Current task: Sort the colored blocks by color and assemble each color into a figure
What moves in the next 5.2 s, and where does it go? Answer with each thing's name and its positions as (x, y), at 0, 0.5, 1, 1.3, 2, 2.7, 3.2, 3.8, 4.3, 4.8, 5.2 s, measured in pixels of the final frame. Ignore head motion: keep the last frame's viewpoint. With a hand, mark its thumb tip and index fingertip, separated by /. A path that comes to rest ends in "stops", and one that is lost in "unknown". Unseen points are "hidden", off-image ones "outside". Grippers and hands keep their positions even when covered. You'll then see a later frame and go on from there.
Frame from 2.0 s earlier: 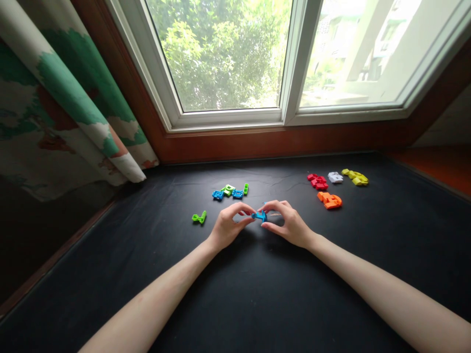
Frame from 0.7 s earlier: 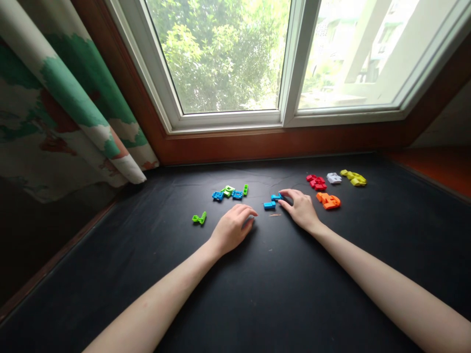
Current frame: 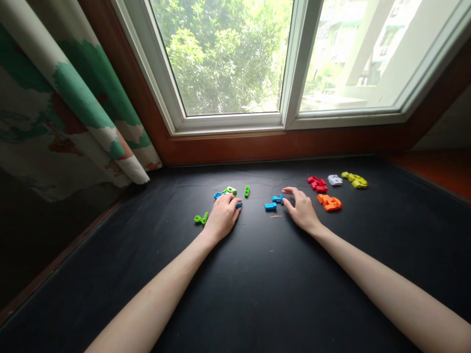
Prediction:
flat blue block with hole: (238, 204) (243, 204) (256, 216) (259, 220) (260, 218) (259, 217) (258, 215) (263, 210) (269, 194) (267, 200) (266, 200)
left hand: (240, 209)/(242, 202) (244, 208)/(247, 199) (261, 222)/(260, 214) (262, 224)/(262, 218) (263, 226)/(258, 215) (261, 221)/(253, 215) (258, 220)/(254, 214) (256, 216)/(255, 211) (253, 215)/(256, 214) (252, 217)/(257, 216) (238, 208)/(242, 199)
right hand: (284, 199)/(283, 192) (281, 202)/(276, 195) (265, 221)/(262, 212) (263, 223)/(261, 217) (266, 219)/(265, 214) (265, 222)/(262, 215) (266, 219)/(265, 217) (270, 213)/(268, 208) (274, 196)/(272, 193) (271, 198)/(269, 199) (274, 195)/(271, 198)

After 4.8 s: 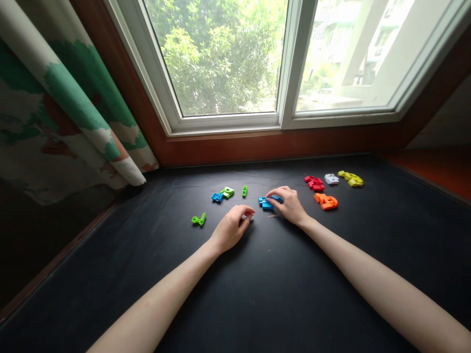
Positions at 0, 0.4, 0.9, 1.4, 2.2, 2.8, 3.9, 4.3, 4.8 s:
chunky blue notched block: (217, 198) (217, 198) (223, 201) (240, 203) (255, 209) (255, 206) (254, 210) (262, 206) (266, 219)
left hand: (249, 218)/(254, 216) (235, 209)/(240, 200) (223, 205)/(224, 201) (240, 201)/(239, 202) (251, 209)/(251, 210) (253, 212)/(252, 213) (259, 218)/(249, 216) (257, 219)/(255, 221) (255, 220)/(256, 219)
right hand: (268, 198)/(267, 199) (271, 195)/(269, 198) (273, 195)/(270, 198) (270, 201)/(267, 203) (256, 216)/(258, 211) (261, 210)/(258, 202) (260, 212)/(258, 208) (266, 207)/(264, 205) (265, 209)/(261, 209)

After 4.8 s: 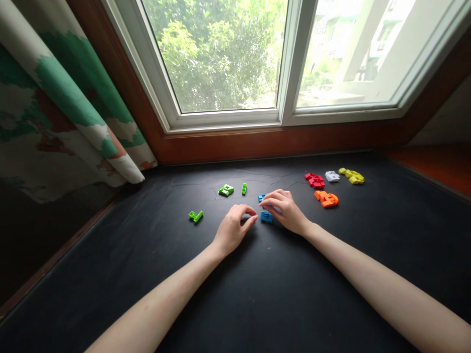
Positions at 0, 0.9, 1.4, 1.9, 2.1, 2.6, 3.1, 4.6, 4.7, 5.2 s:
chunky blue notched block: (266, 217) (268, 206) (268, 208) (268, 208) (268, 210) (265, 209) (253, 208) (260, 211) (263, 212) (268, 209)
left hand: (255, 217)/(255, 217) (267, 214)/(267, 198) (266, 213)/(266, 202) (265, 211)/(263, 203) (262, 207)/(262, 201) (265, 215)/(262, 206) (254, 214)/(254, 203) (260, 217)/(259, 214) (263, 218)/(263, 214) (268, 217)/(268, 207)
right hand: (265, 206)/(261, 207) (278, 199)/(273, 193) (280, 199)/(276, 191) (277, 203)/(272, 195) (277, 204)/(271, 197) (276, 205)/(270, 197) (274, 202)/(268, 196) (278, 207)/(269, 196) (277, 207)/(268, 197) (274, 209)/(266, 196)

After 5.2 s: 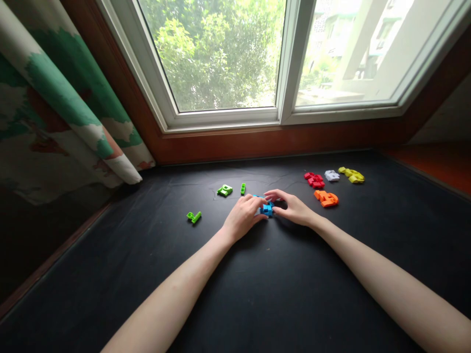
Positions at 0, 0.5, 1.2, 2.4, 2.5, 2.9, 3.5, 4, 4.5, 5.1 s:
flat blue block with hole: (259, 201) (260, 201) (263, 201) (264, 201) (264, 201) (265, 202) (266, 202) (266, 202) (279, 211) (279, 214)
chunky blue notched block: (267, 210) (267, 210) (267, 210) (267, 209) (267, 209) (268, 209) (268, 208) (269, 208) (283, 216) (287, 223)
left hand: (267, 217)/(267, 207) (255, 204)/(260, 197) (256, 207)/(261, 196) (251, 198)/(257, 196) (253, 198)/(257, 196) (254, 200)/(259, 196) (250, 201)/(259, 195) (244, 214)/(251, 208) (244, 215)/(252, 210) (252, 218)/(260, 216)
right hand: (274, 209)/(265, 196) (270, 212)/(265, 195) (271, 211)/(266, 195) (271, 201)/(265, 193) (271, 200)/(264, 194) (273, 197)/(267, 192) (267, 214)/(263, 192) (265, 217)/(259, 196) (280, 225)/(270, 204) (291, 215)/(283, 202)

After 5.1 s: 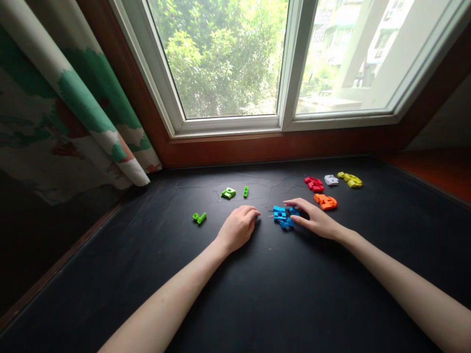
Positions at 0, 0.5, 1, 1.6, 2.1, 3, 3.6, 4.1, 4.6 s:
chunky blue notched block: (287, 225) (288, 224) (289, 226) (285, 227) (274, 228) (271, 230) (274, 230) stops
left hand: (254, 219)/(262, 217) (284, 233)/(287, 223) (289, 233)/(284, 225) (283, 232)/(282, 228) (272, 223)/(269, 227) (278, 237)/(270, 224) (274, 226)/(273, 223) (270, 222)/(270, 221) (272, 228)/(274, 223)
right hand: (291, 217)/(283, 204) (293, 213)/(288, 208) (292, 215)/(289, 214) (294, 216)/(291, 215) (293, 217)/(289, 214) (293, 221)/(288, 212) (280, 232)/(280, 225) (281, 230)/(281, 228) (294, 217)/(291, 212)

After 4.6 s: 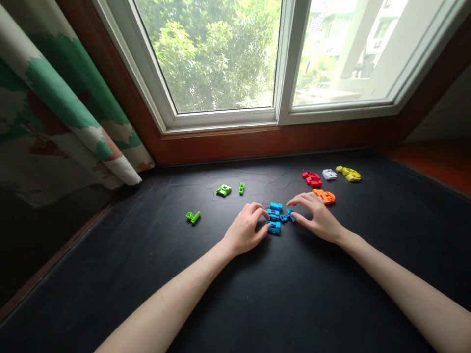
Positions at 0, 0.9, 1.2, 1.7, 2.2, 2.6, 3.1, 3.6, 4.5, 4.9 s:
small blue T-shaped block: (288, 216) (289, 214) (289, 212) (284, 215) (282, 218) (281, 217) (280, 218) (279, 220) (338, 223) (357, 207)
blue bar block: (276, 206) (276, 206) (276, 206) (276, 206) (276, 207) (277, 211) (277, 212) (277, 215) (334, 217) (354, 203)
flat blue block with hole: (273, 214) (275, 214) (275, 215) (277, 220) (277, 222) (277, 222) (277, 223) (278, 225) (341, 229) (361, 212)
chunky blue notched block: (274, 227) (275, 228) (275, 228) (276, 228) (277, 231) (277, 230) (277, 231) (278, 232) (345, 236) (365, 217)
left hand: (268, 226)/(271, 220) (273, 233)/(272, 224) (273, 233)/(274, 220) (273, 235)/(276, 221) (275, 237)/(278, 223) (276, 237)/(278, 221) (275, 235)/(275, 222) (256, 212)/(259, 208) stops
right hand: (292, 214)/(288, 209) (293, 213)/(295, 218) (293, 211)/(295, 208) (290, 217)/(288, 213) (286, 209)/(278, 204) (286, 212)/(278, 211) (285, 215)/(280, 207) (277, 238)/(271, 214) (345, 240)/(337, 218) (363, 221)/(365, 207)

